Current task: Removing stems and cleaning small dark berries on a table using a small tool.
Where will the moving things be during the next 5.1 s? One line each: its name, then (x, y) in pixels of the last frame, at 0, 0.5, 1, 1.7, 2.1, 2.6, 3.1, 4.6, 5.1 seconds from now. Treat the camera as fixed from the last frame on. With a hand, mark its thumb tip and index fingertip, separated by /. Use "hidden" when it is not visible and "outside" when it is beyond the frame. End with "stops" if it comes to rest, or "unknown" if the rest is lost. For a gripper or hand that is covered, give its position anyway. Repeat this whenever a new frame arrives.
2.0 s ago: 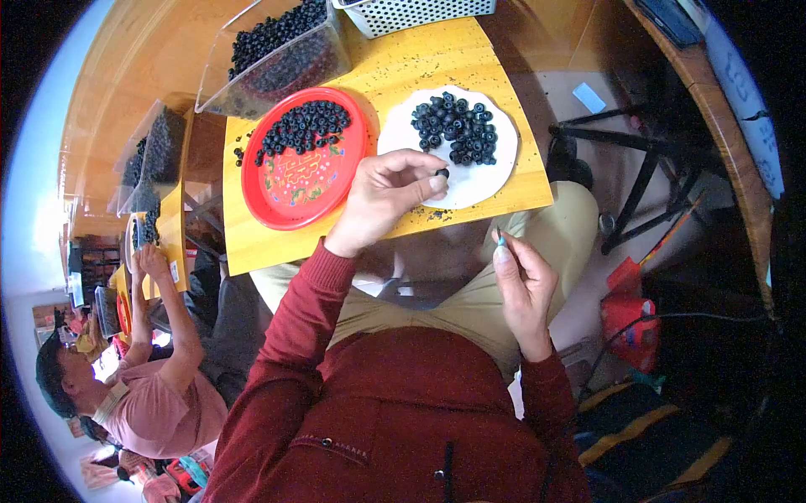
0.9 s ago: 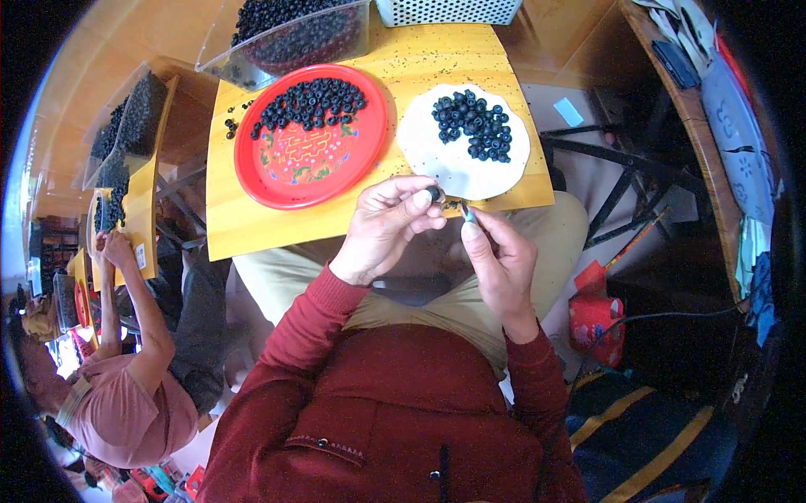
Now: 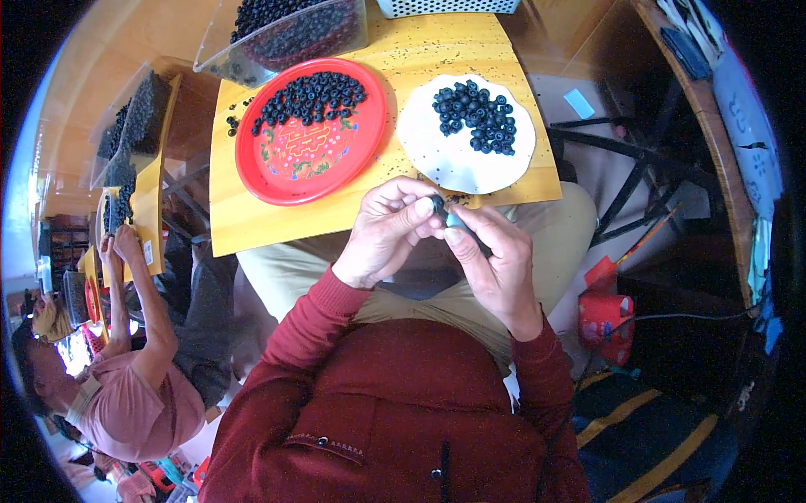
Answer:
small teal-handled tool: (452, 220) (456, 223) (481, 217) (481, 244) (497, 251) (505, 238) (499, 214) (470, 207) (468, 208)
small dark berry: (436, 202) (435, 209) (432, 210) (338, 133) stops
small dark berry: hidden hidden hidden hidden (466, 144) (464, 156) (455, 168) (429, 208) (436, 229)
left hand: (420, 203)/(431, 189) (422, 210)/(433, 197) (419, 211)/(430, 196) (432, 162)/(431, 149) (471, 155)/(471, 143) (455, 163)/(462, 151) (445, 173)/(448, 158) (417, 212)/(419, 197) (426, 233)/(429, 218)
right hand: (451, 231)/(452, 209) (458, 231)/(460, 208) (483, 225)/(478, 206) (481, 253)/(479, 237) (498, 260)/(494, 245) (505, 247)/(500, 233) (498, 225)/(492, 212) (470, 217)/(465, 201) (453, 218)/(444, 207)

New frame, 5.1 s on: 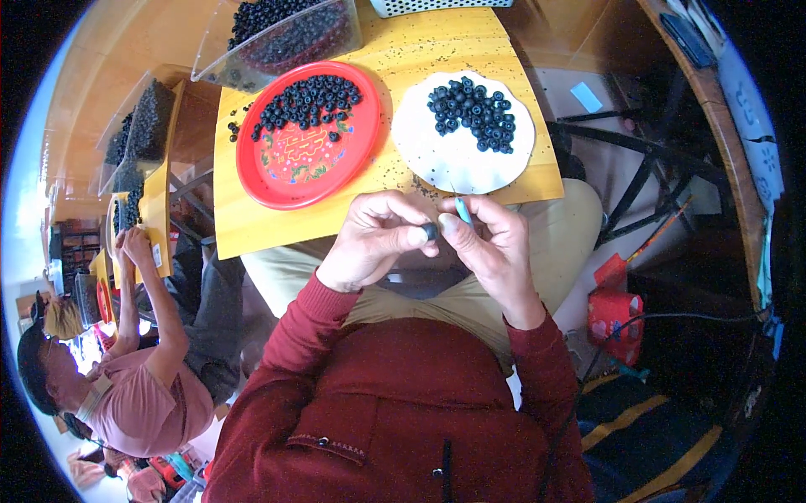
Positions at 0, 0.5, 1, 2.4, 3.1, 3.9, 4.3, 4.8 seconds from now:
small teal-handled tool: (462, 210) (478, 230) (466, 248) (481, 265) (472, 228) (493, 241) (521, 225) (495, 241)
small dark berry: (429, 231) (346, 160) (358, 141) stops
small dark berry: hidden hidden (456, 124) (417, 164) (452, 210) (489, 234) (490, 276) (457, 240)
left hand: (419, 237)/(421, 222) (349, 167)/(347, 157) (442, 143)/(439, 128) (418, 173)/(427, 152) (440, 205)/(450, 193) (460, 227)/(469, 217) (455, 253)/(459, 246) (425, 227)/(430, 215)
right hand: (445, 221)/(438, 210) (465, 236)/(459, 234) (456, 255)/(451, 250) (467, 265)/(470, 249) (474, 239)/(478, 212) (495, 251)/(500, 227) (515, 234)/(515, 215) (498, 249)/(496, 229)

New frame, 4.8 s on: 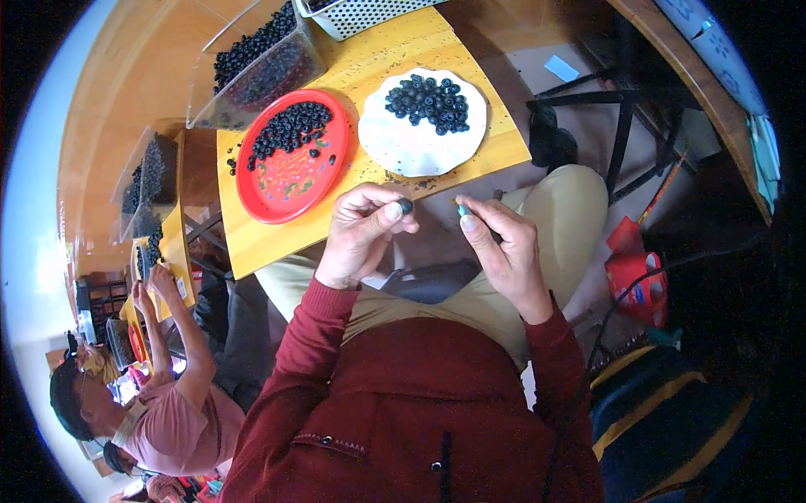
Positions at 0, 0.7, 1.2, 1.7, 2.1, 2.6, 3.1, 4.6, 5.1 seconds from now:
small teal-handled tool: (463, 210) (468, 207) (470, 207) (469, 210) (472, 207) (480, 195) (460, 190) (429, 214) (435, 216)
small dark berry: (404, 206) hidden hidden hidden hidden hidden (315, 188) stops
small dark berry: hidden hidden hidden (420, 131) (418, 135) (414, 142) (431, 185) (410, 200) (416, 204)
left hand: (392, 209)/(396, 198) (397, 144)/(396, 131) (417, 131)/(413, 117) (421, 140)/(420, 127) (417, 143)/(422, 132) (396, 137)/(410, 135) (410, 183)/(421, 176) (391, 201)/(403, 191) (395, 205)/(408, 196)
right hand: (465, 216)/(464, 200) (472, 213)/(467, 204) (473, 212)/(469, 205) (472, 214)/(470, 206) (475, 213)/(471, 203) (479, 202)/(476, 189) (428, 190)/(433, 173) (424, 225)/(430, 194) (432, 225)/(437, 199)

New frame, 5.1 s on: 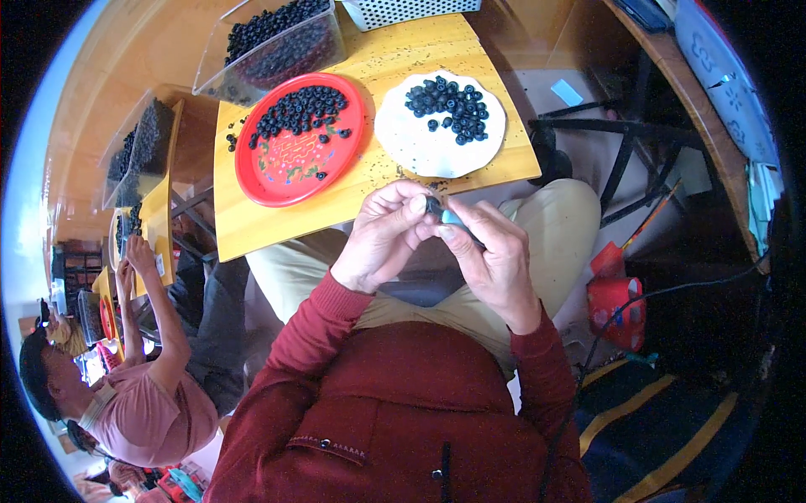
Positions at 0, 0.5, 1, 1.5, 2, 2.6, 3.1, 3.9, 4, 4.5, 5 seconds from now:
small teal-handled tool: (450, 218) (471, 215) (463, 225) (472, 231) (506, 205) (483, 219) (485, 218) (493, 213) stops
small dark berry: (432, 204) (438, 208) (443, 209) (451, 215) (453, 231) hidden hidden hidden hidden hidden hidden
left hand: (411, 201)/(424, 195) (418, 203)/(433, 199) (423, 202)/(437, 197) (432, 208)/(449, 204) (440, 224)/(452, 224) (348, 153)/(345, 144) (431, 135)/(430, 122) (421, 126)/(429, 118) (411, 119)/(420, 112) (407, 117)/(415, 111) (420, 139)/(426, 126)
right hand: (446, 226)/(453, 201) (470, 225)/(471, 198) (462, 236)/(466, 207) (470, 241)/(476, 213) (509, 213)/(502, 197) (485, 224)/(479, 214) (489, 225)/(485, 216) (493, 219)/(487, 213) stops

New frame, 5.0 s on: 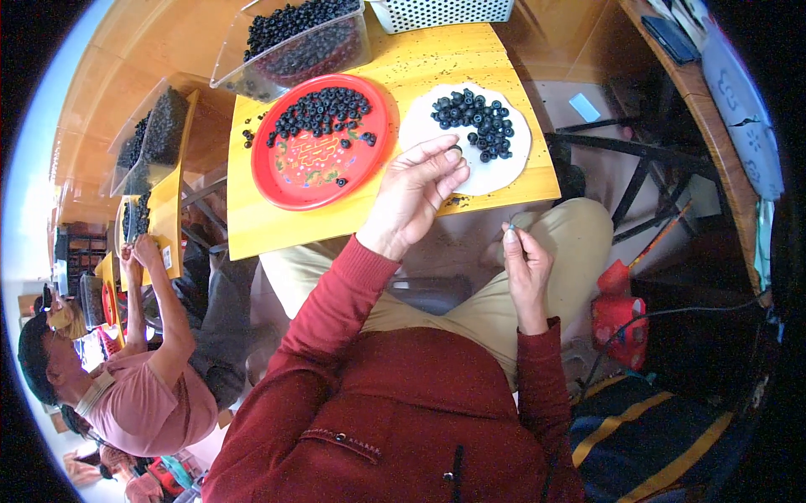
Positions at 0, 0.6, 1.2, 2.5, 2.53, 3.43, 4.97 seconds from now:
small teal-handled tool: (510, 226) (507, 227) (475, 223) (497, 224) (494, 226) (500, 233) (483, 246)
small dark berry: (456, 151) (442, 165) (436, 194) (453, 231) (450, 229) (469, 276) (373, 162)
left hand: (445, 153)/(452, 140) (430, 172)/(437, 151) (422, 197)/(431, 183) (438, 239)/(443, 220) (438, 234)/(442, 216) (449, 278)/(454, 266) (369, 171)/(366, 162)
right hand: (508, 233)/(503, 230) (505, 235)/(501, 231) (471, 235)/(476, 216) (494, 234)/(491, 219) (495, 237)/(491, 220) (502, 245)/(501, 229) (467, 252)/(460, 246)

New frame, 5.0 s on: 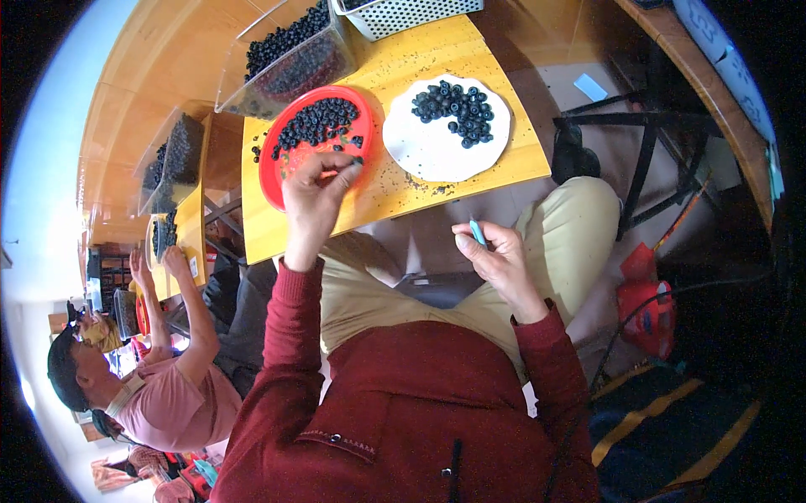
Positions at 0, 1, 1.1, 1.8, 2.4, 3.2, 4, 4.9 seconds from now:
small teal-handled tool: (477, 233) (483, 234) (483, 234) (492, 231) (465, 211) (458, 209) (472, 217) (487, 208)
small dark berry: hidden hidden hidden (440, 153) (430, 180) (427, 213) (452, 222) hidden
left hand: (357, 170)/(353, 162) (450, 141)/(456, 130) (450, 142)/(457, 131) (435, 157)/(436, 146) (415, 184)/(422, 169) (413, 216)/(419, 207) (435, 226)/(441, 214) (416, 160)/(416, 149)
right hand: (460, 239)/(455, 234) (468, 236)/(465, 232) (468, 236)/(465, 232) (473, 233)/(474, 225) (462, 221)/(467, 195) (461, 220)/(464, 200) (461, 225)/(461, 206) (479, 214)/(475, 210)

